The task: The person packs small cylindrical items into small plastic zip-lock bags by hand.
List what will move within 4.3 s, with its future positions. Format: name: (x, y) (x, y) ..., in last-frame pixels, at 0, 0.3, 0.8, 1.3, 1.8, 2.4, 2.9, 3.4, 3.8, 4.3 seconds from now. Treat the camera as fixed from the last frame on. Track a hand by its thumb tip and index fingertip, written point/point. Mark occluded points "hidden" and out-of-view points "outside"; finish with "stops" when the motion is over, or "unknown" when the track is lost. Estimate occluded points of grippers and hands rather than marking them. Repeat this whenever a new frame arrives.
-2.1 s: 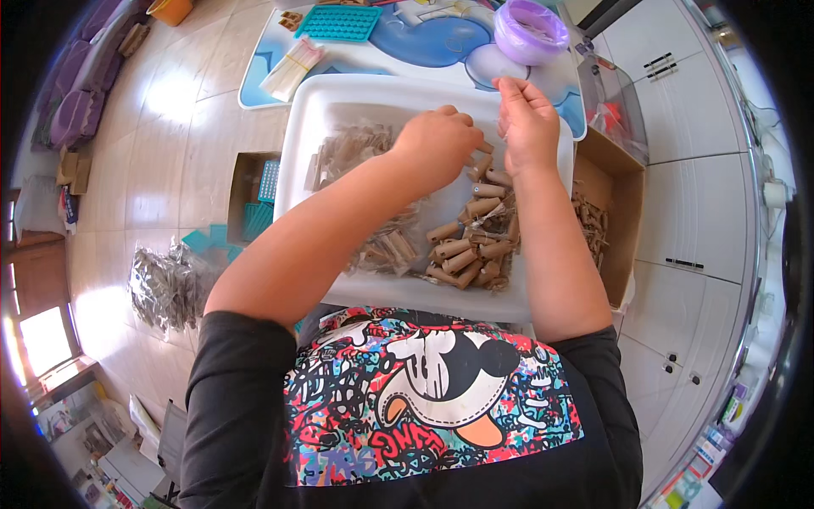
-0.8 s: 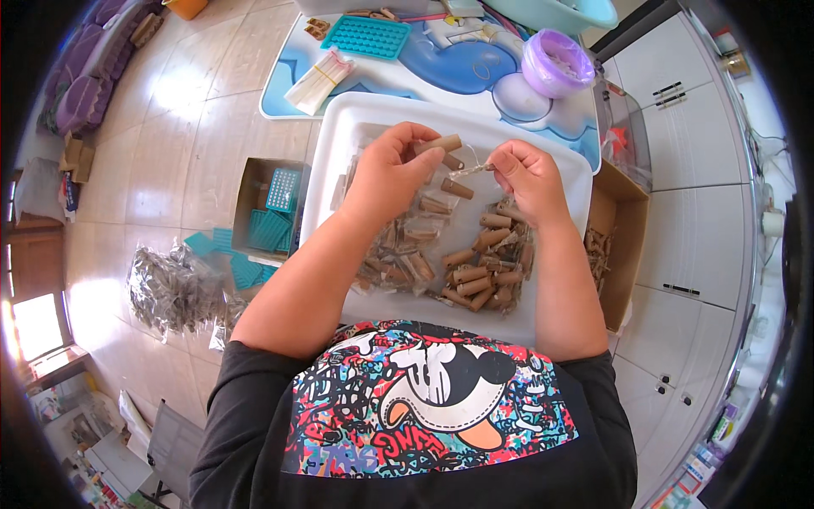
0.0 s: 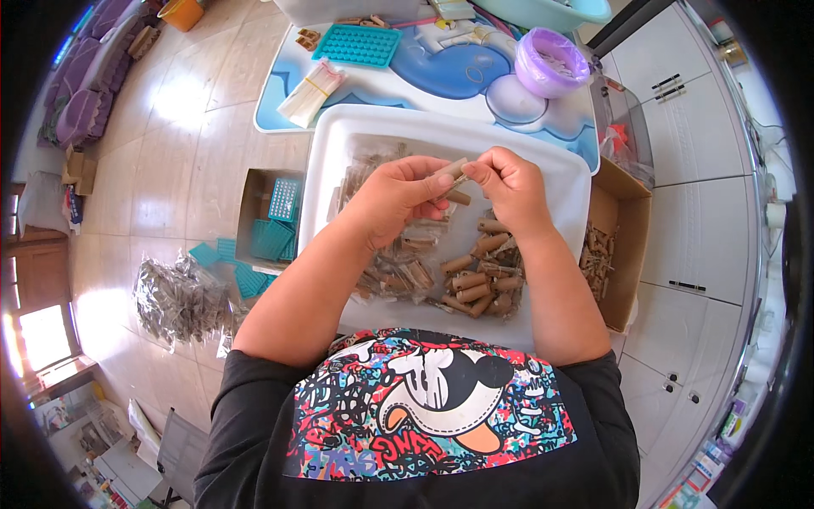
brown cylinder with metal fitting: (450, 171) (450, 176) (458, 170) (472, 161) (529, 150) (472, 172) (464, 183) (439, 194) (443, 194) (451, 202)
small clear zip-lock bag: hidden hidden hidden (254, 117) (461, 154) (438, 174) (445, 200) (442, 198) (447, 193) (451, 201)
left hand: (446, 172)/(455, 173) (442, 176)/(434, 154) (299, 106)/(276, 108) (259, 114)/(257, 108) (442, 174)/(431, 180) (458, 192)/(457, 180) (454, 191)/(459, 190) (450, 183)/(457, 178) (453, 179)/(460, 169) (458, 175)/(465, 168)
right hand: (465, 166)/(476, 177) (463, 172)/(463, 164) (475, 167)/(474, 158) (486, 161)/(487, 150) (538, 168)/(555, 147) (487, 176)/(489, 158) (479, 178)/(479, 166) (463, 185)/(453, 176) (479, 166)/(476, 166) (467, 173)/(472, 164)

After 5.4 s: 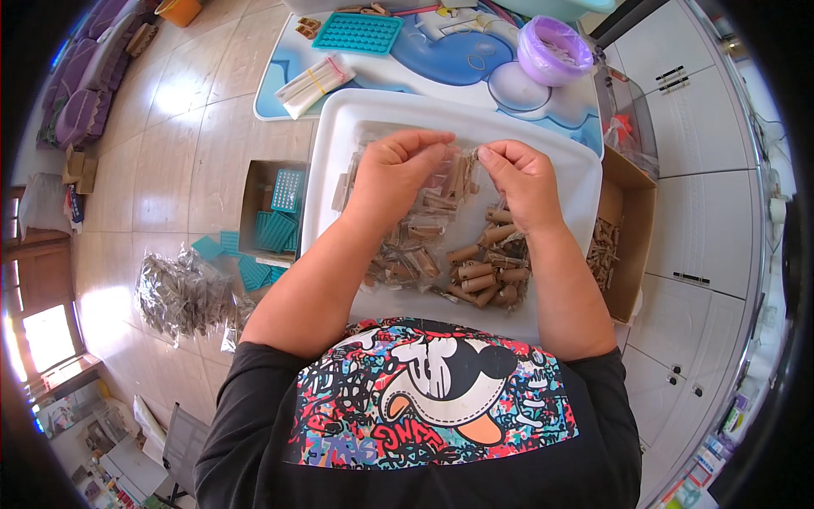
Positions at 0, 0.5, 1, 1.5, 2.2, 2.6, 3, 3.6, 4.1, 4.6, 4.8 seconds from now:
brown cylinder with metal fitting: (457, 177) (455, 180) (405, 188) hidden hidden hidden hidden hidden hidden hidden hidden
small clear zip-lock bag: (454, 176) (452, 180) (405, 186) hidden hidden hidden hidden hidden hidden hidden hidden
brown cylinder with metal fitting: hidden hidden (456, 181) (461, 177) (434, 128) (445, 172) (436, 165) (441, 177) (445, 186) (454, 172) (458, 171)
brown cylinder with metal fitting: hidden hidden (451, 155) (451, 155) (451, 155) (456, 176) (461, 196) (477, 213) hidden hidden hidden
left hand: (443, 148)/(452, 142) (432, 159)/(448, 156) (415, 146)/(417, 143) (455, 177)/(460, 152) (428, 135)/(427, 118) (462, 176)/(471, 161) (456, 169)/(453, 157) (463, 163)/(457, 158) (460, 167)/(466, 164) (450, 151)/(454, 151) (456, 155)/(458, 155)
right hand: (485, 152)/(478, 156) (481, 153)/(475, 160) (469, 184)/(478, 174) (473, 181)/(469, 189) (495, 184)/(467, 147) (507, 158)/(475, 147) (489, 151)/(487, 159) (484, 153)/(481, 167) (509, 142)/(500, 156) (461, 173)/(463, 164) (463, 172)/(465, 165)

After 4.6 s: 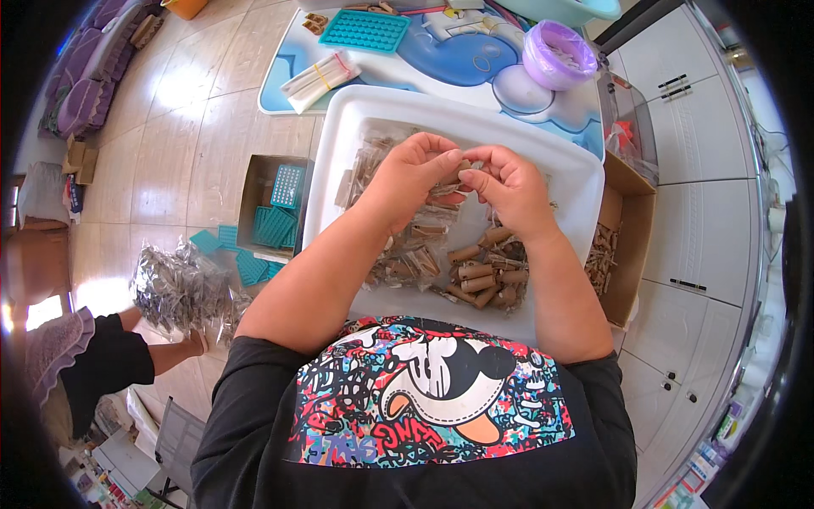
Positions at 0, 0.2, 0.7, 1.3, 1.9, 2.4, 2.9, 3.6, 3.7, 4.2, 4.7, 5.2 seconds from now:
brown cylinder with metal fitting: (458, 171) (462, 169) (461, 162) (453, 168) (508, 137) (474, 166) (462, 181) (446, 187) (450, 183) (465, 194) (443, 180) (450, 182)
small clear zip-lock bag: hidden hidden hidden (275, 100) (425, 163) (439, 170) (457, 179) (446, 189) (450, 187) (463, 195) (447, 175) (450, 182)
left hand: (455, 149)/(458, 149) (461, 153)/(462, 154) (414, 143)/(399, 103) (286, 93)/(280, 95) (418, 148)/(410, 153) (450, 179)/(445, 165) (463, 180)/(463, 176) (458, 165)/(465, 160) (459, 165)/(465, 157) (469, 174)/(477, 167) (443, 151)/(451, 147) (442, 154)/(450, 152)
right hand: (465, 171)/(467, 163) (467, 170)/(469, 164) (482, 163)/(477, 153) (474, 168)/(468, 156) (522, 153)/(525, 133) (493, 171)/(493, 152) (481, 167)/(480, 154) (471, 177)/(469, 170) (474, 177)/(472, 171) (480, 157)/(485, 156) (512, 146)/(505, 144) (483, 164)/(478, 165)

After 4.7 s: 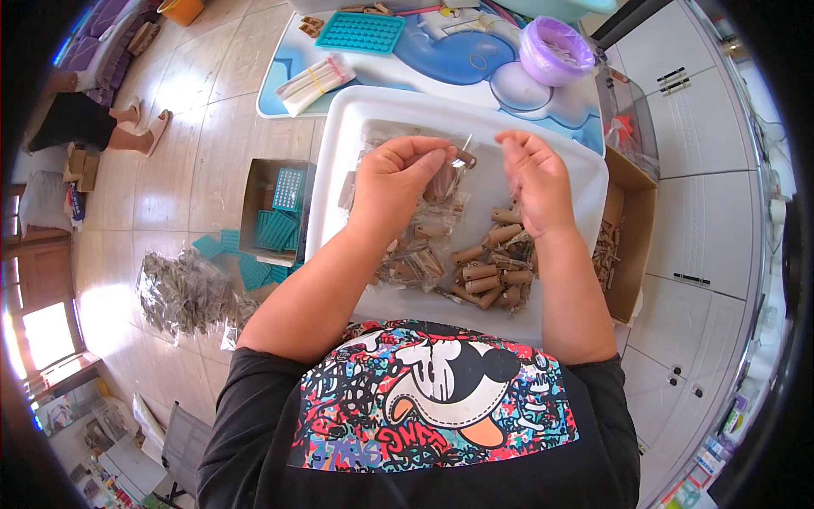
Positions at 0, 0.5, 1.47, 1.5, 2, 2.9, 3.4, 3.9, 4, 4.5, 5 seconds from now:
brown cylinder with metal fitting: (441, 181) (448, 182) (448, 182) (448, 185) (364, 132) stops
small clear zip-lock bag: (445, 176) (448, 182) (445, 181) (445, 183) (365, 134) stops
brown cylinder with metal fitting: (464, 158) (464, 158) (464, 158) (464, 158) (468, 161) (461, 119) (454, 158) (467, 171) (460, 162) (477, 153) (470, 158)
left hand: (441, 151)/(449, 147) (441, 155)/(448, 152) (424, 154)/(427, 135) (421, 154)/(422, 132) (448, 160)/(453, 156) (457, 135)/(443, 125) (472, 164)/(471, 149) (477, 179)/(474, 161) (469, 171)/(464, 153) (464, 150)/(469, 152) (295, 91)/(269, 76)
right hand: (510, 144)/(503, 142) (482, 164)/(476, 164) (476, 158)/(475, 164) (477, 156)/(477, 163) (536, 125)/(529, 131) (472, 169)/(480, 167) (504, 148)/(496, 156) (526, 135)/(525, 150) (519, 142)/(521, 155) (476, 158)/(480, 154) (489, 153)/(489, 146)

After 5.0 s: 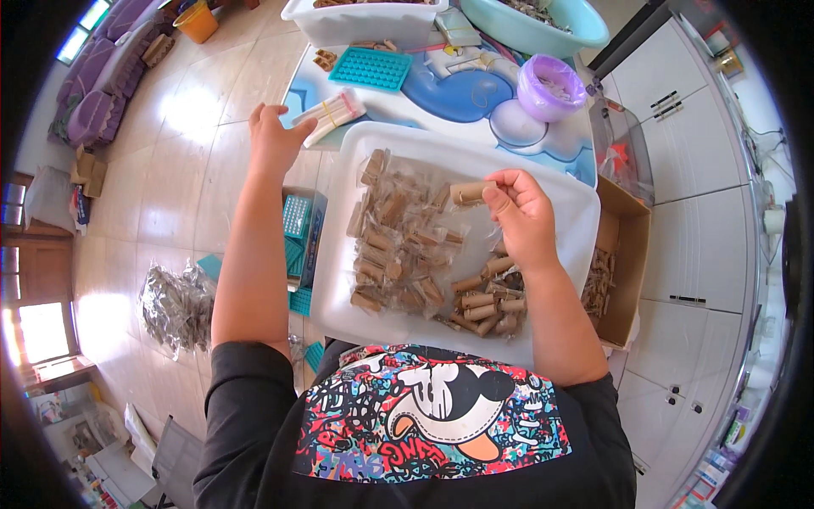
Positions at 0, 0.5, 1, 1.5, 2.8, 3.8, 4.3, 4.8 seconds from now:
brown cylinder with metal fitting: (472, 192) (464, 197) (475, 191) (518, 177) (475, 210) (459, 213) (458, 215) (463, 224)
small clear zip-lock bag: hidden (294, 129) (291, 127) (467, 193) (466, 227) (461, 209) (462, 216) (464, 224)
left hand: (311, 121)/(288, 105) (292, 131)/(287, 124) (289, 126)/(286, 122) (455, 198)/(446, 202) (467, 221)/(467, 221) (454, 195)/(462, 190) (458, 192)/(465, 185) (465, 204)/(472, 198)
right hand: (489, 188)/(489, 181) (480, 193)/(481, 186) (491, 186)/(492, 179) (529, 189)/(539, 172) (483, 207)/(480, 191) (484, 192)/(482, 194) (495, 184)/(496, 182) (523, 170)/(518, 174)

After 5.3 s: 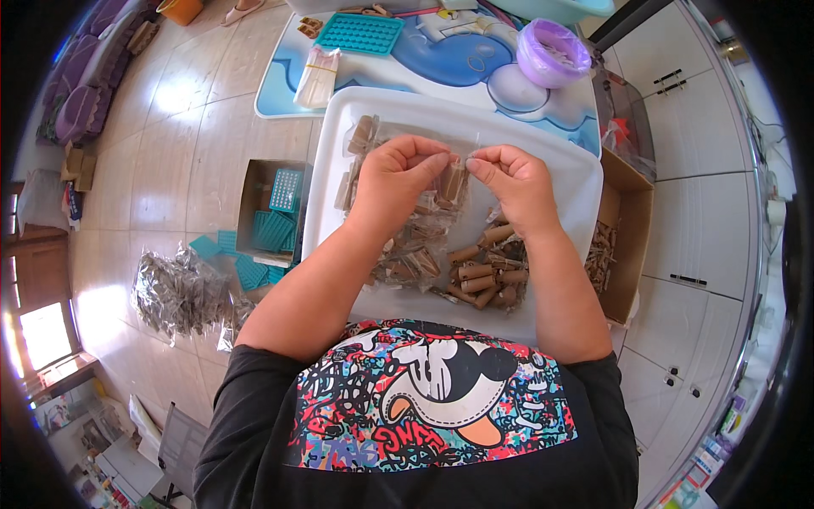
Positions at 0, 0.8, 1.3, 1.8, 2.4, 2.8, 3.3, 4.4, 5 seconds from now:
brown cylinder with metal fitting: (452, 183) (466, 172) (463, 175) (457, 185) (452, 183) (454, 179) hidden hidden hidden
small clear zip-lock bag: (450, 182) (469, 170) (464, 170) (462, 183) (455, 181) (456, 178) hidden hidden hidden
left hand: (443, 156)/(445, 153) (423, 153)/(434, 138) (453, 162)/(461, 149) (447, 154)/(451, 155) (432, 158)/(440, 156) (434, 145)/(442, 148) (419, 157)/(417, 145) (473, 149)/(475, 147) (466, 147)/(459, 140)
right hand: (477, 157)/(474, 160) (482, 160)/(480, 166) (490, 154)/(485, 161) (487, 157)/(487, 163) (491, 152)/(482, 162) (479, 155)/(477, 164) (586, 124)/(566, 125) (521, 145)/(500, 155) (498, 154)/(502, 138)

